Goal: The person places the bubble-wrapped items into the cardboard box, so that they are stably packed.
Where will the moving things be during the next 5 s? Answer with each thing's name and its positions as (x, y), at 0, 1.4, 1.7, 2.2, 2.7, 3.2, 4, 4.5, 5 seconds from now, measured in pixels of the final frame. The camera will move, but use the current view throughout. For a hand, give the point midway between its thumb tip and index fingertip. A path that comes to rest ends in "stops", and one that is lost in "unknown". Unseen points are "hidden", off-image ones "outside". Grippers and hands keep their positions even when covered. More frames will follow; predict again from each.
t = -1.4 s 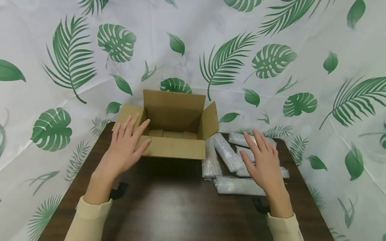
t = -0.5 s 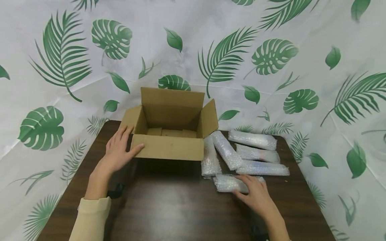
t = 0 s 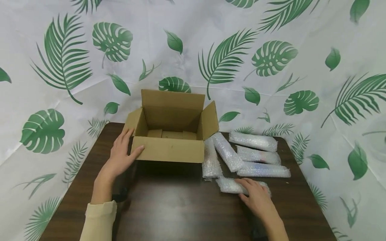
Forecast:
white bubble-wrapped bundle: (242, 187) (246, 143) (231, 128) (185, 110) (167, 129) (164, 136) hidden hidden hidden
right hand: (239, 186) (250, 146) (237, 131) (192, 112) (170, 129) (166, 133) (169, 129) (197, 136) (222, 146)

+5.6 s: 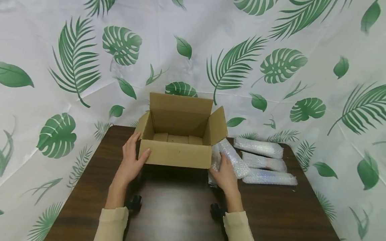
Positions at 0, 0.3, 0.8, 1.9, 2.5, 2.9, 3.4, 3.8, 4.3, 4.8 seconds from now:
wide bubble-wrapped bundle: (215, 164) (215, 163) (215, 162) (241, 153) (245, 130) (205, 107) (173, 119) (174, 128) (176, 139) (176, 139)
right hand: (217, 160) (215, 158) (215, 159) (249, 147) (249, 121) (213, 109) (177, 120) (175, 126) (174, 125) (178, 122)

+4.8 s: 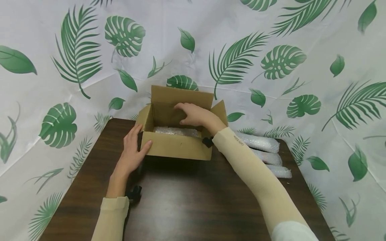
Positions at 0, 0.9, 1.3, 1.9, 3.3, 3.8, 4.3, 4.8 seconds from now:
lavender bubble-wrapped bundle: (231, 151) (231, 151) (231, 151) (231, 151) (231, 152) (237, 149) (248, 127) (258, 108)
right hand: (179, 116) (240, 96) (243, 116) (229, 142) (230, 149) (235, 144) (248, 128) (259, 112)

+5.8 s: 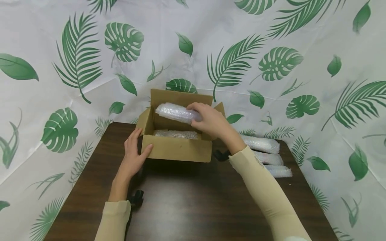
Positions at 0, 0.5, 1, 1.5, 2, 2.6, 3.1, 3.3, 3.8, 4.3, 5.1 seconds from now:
lavender bubble-wrapped bundle: (180, 114) (172, 128) (174, 135) (174, 135) hidden hidden hidden hidden hidden hidden hidden
blue bubble-wrapped bundle: (276, 171) (276, 171) (276, 171) (276, 171) (276, 171) (276, 171) (265, 171) (265, 171) (266, 176) (264, 175) (272, 135)
right hand: (191, 115) (180, 128) (178, 137) (180, 134) (193, 122) (232, 150) (261, 171) (261, 172) (261, 174) (261, 175) (271, 135)

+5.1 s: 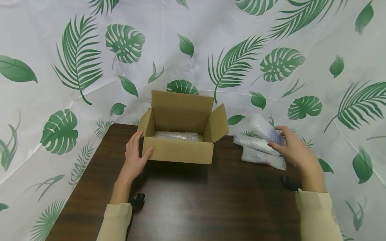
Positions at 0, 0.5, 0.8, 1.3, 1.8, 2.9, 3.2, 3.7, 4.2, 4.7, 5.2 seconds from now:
blue bubble-wrapped bundle: (274, 136) (254, 104) (229, 94) (191, 105) (177, 125) (178, 131) stops
right hand: (272, 136) (252, 107) (229, 97) (191, 106) (176, 125) (177, 131) (180, 128) (184, 117) (220, 107) (257, 132) (267, 157)

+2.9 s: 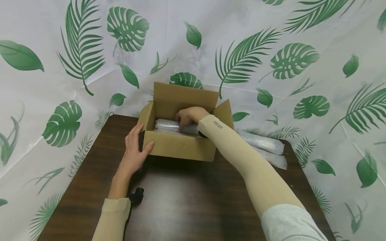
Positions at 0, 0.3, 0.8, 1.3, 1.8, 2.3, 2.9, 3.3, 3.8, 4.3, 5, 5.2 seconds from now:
pink-tinted bubble-wrapped bundle: (270, 159) (270, 159) (270, 159) (270, 159) (270, 159) (269, 158) (267, 158) (267, 158) (266, 159) (266, 160) (273, 156) (277, 150)
right hand: (180, 126) (182, 124) (188, 113) (228, 105) (265, 132) (270, 156) (264, 159) (261, 157) (263, 158) (264, 158) (269, 154) (272, 147)

